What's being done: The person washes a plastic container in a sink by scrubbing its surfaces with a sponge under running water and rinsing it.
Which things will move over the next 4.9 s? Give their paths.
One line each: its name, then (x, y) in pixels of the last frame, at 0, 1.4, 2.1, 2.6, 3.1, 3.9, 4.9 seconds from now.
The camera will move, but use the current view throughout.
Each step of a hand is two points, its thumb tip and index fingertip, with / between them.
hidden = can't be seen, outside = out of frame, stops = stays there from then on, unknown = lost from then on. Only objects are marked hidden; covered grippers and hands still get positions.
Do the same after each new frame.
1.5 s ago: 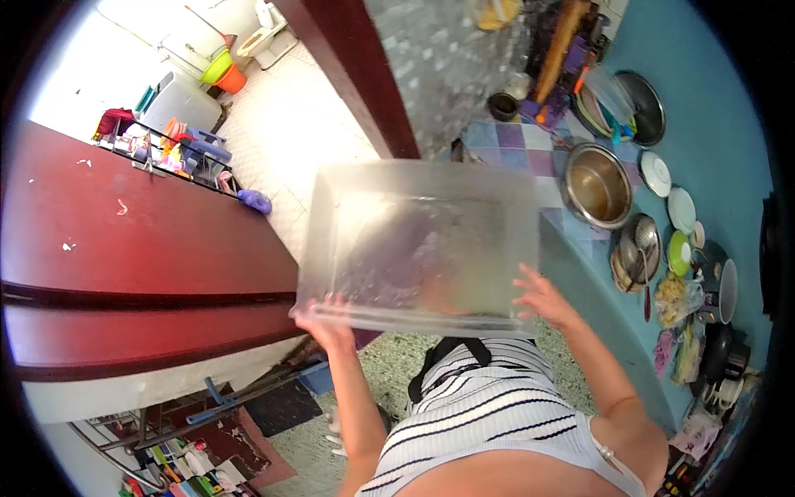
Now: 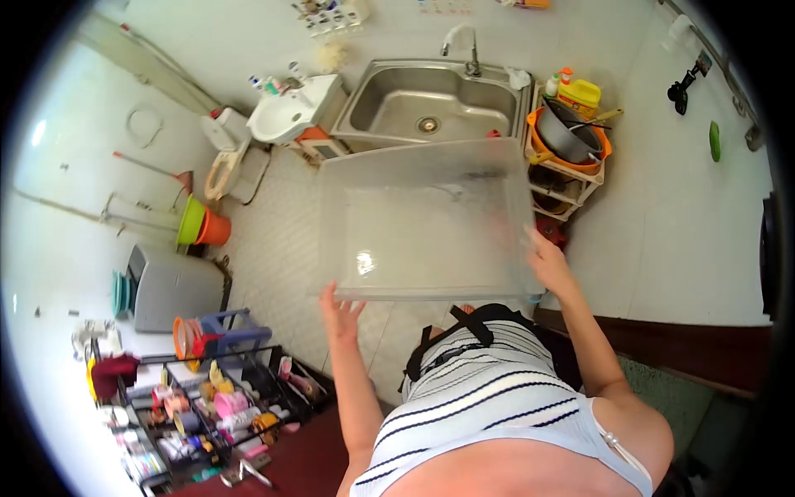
clear plastic container: (425, 224) (430, 95) (423, 106) (420, 108) (427, 114) (428, 87) (428, 87)
chrome faucet handle: (472, 68) hidden hidden (456, 51) (457, 57) hidden hidden
left hand: (331, 286)/(333, 283) (377, 126)/(374, 126) (370, 124)/(373, 125) (375, 124)/(366, 115) (383, 128)/(376, 120) (458, 88)/(465, 93) (551, 81)/(549, 85)
right hand: (529, 258)/(529, 230) (494, 132)/(499, 120) (476, 135)/(482, 135) (466, 67)/(474, 64) (459, 69)/(466, 66) (543, 105)/(545, 104) (567, 71)/(571, 71)

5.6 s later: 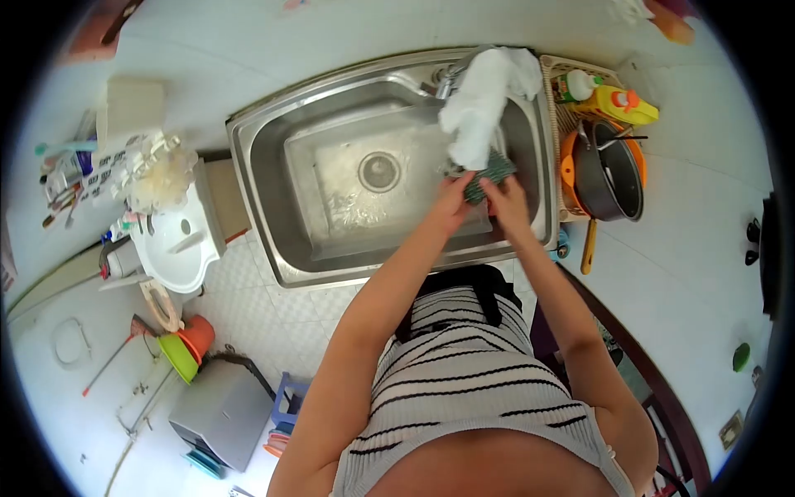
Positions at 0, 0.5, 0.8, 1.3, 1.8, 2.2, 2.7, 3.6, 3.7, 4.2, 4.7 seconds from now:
clear plastic container: (385, 184) (367, 183) (362, 179) (356, 175) (371, 178) (376, 176) (374, 178) stops
green scouring pad: (487, 175) (407, 147) (325, 156) (327, 158) (429, 154) (398, 143) (393, 166) (434, 183) (441, 194) (382, 221) (379, 219)
left hand: (471, 168)/(474, 165) (310, 197)/(303, 192) (311, 194)/(308, 186) (310, 190)/(308, 179) (317, 194)/(313, 183) (316, 195)/(311, 183) (315, 194)/(311, 182) (315, 191)/(311, 183) stops
right hand: (484, 178)/(490, 162) (409, 164)/(408, 140) (327, 168)/(314, 152) (329, 173)/(316, 158) (412, 179)/(411, 153) (393, 168)/(384, 144) (417, 127)/(428, 104) (451, 192)/(444, 172) (460, 205)/(454, 185) (399, 233)/(391, 221) (398, 231)/(388, 221)

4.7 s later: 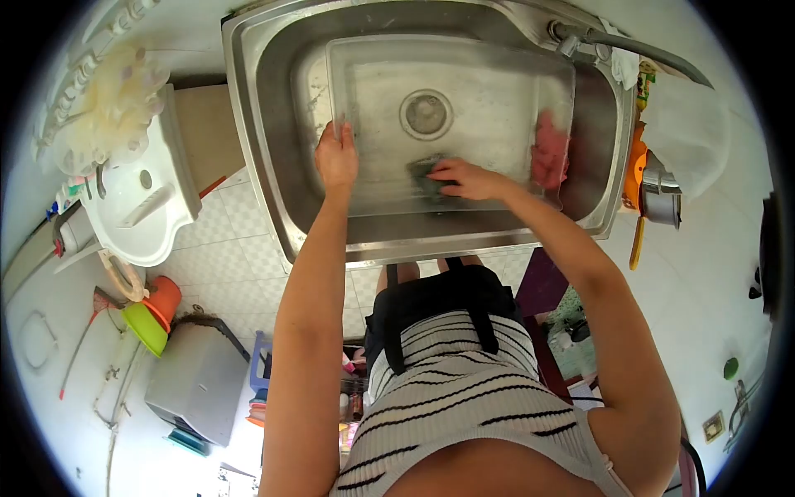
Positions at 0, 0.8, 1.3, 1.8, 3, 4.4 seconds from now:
green scouring pad: (430, 176) (357, 127) (453, 72) (387, 51) (523, 90) (438, 114)
right hand: (444, 193)/(431, 178) (349, 137)/(354, 136) (446, 88)/(446, 74) (384, 70)/(374, 51) (500, 102)/(517, 78) (446, 146)/(433, 111)

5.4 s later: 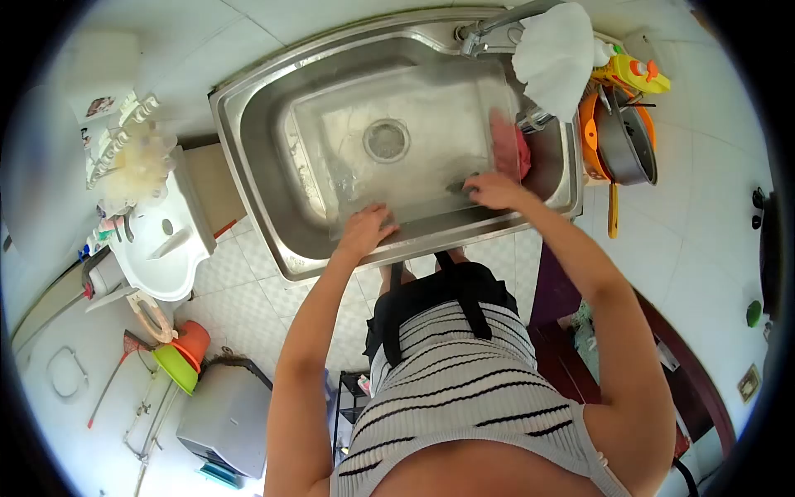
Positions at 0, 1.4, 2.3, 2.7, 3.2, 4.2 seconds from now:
clear plastic container: (404, 152) (392, 153) (413, 219) (385, 183) (399, 170) (401, 160)
green scouring pad: (463, 188) (494, 208) (517, 143) (494, 116) (507, 154) (332, 195)
left hand: (396, 229)/(388, 213) (404, 268)/(376, 271) (341, 176)/(290, 215) (332, 147)/(298, 189) (335, 175)/(314, 180) (330, 127)/(300, 152)
right hand: (472, 194)/(469, 191) (510, 217)/(498, 209) (520, 143)/(514, 124) (483, 160)/(493, 126) (518, 153)/(532, 122) (346, 222)/(329, 191)

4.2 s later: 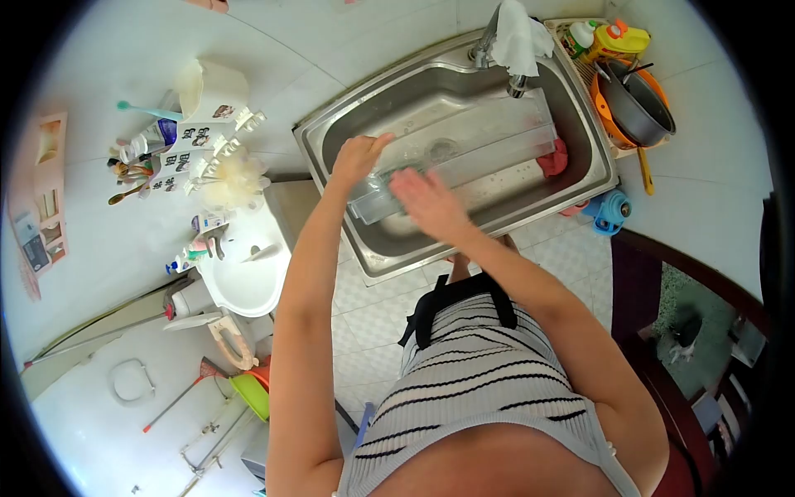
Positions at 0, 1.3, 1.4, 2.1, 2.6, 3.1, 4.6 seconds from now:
clear plastic container: (450, 155) (461, 143) (463, 143) (458, 143) (457, 143) (469, 140) (487, 131)
green scouring pad: (400, 186) (518, 151) (566, 144) (434, 173) (458, 165) (528, 138) (565, 136)
left hand: (391, 136)/(372, 160) (399, 119)/(376, 138) (400, 118)/(376, 139) (401, 114)/(379, 139) (397, 115)/(377, 136) (402, 111)/(382, 131) (513, 153)/(534, 123)
right hand: (414, 209)/(397, 181) (522, 171)/(513, 149) (567, 163)/(570, 141) (437, 196)/(427, 172) (463, 187)/(448, 166) (525, 157)/(527, 132) (577, 135)/(565, 126)

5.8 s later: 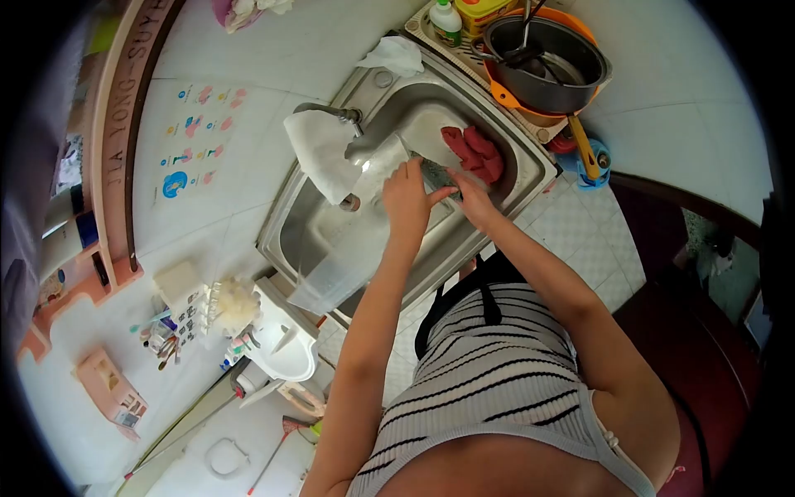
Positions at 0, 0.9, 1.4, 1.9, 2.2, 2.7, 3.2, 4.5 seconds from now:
clear plastic container: (360, 230) (379, 272) (340, 290) (310, 276) (309, 280) (315, 273) (301, 300) (326, 266)
green scouring pad: (436, 176) (412, 235) (301, 309) (277, 333) (296, 274) (298, 328) (330, 275) (327, 251)
left hand: (451, 189)/(416, 158) (308, 304)/(335, 294) (238, 328)/(269, 332) (239, 316)/(265, 320) (237, 308)/(264, 312) (235, 309)/(262, 314) (282, 292)/(287, 297) (256, 329)/(282, 320)
right hand: (450, 177)/(443, 168) (406, 282)/(409, 220) (327, 343)/(296, 315) (297, 353)/(272, 334) (312, 299)/(285, 276) (322, 351)/(290, 334) (335, 294)/(317, 271) (332, 273)/(316, 242)

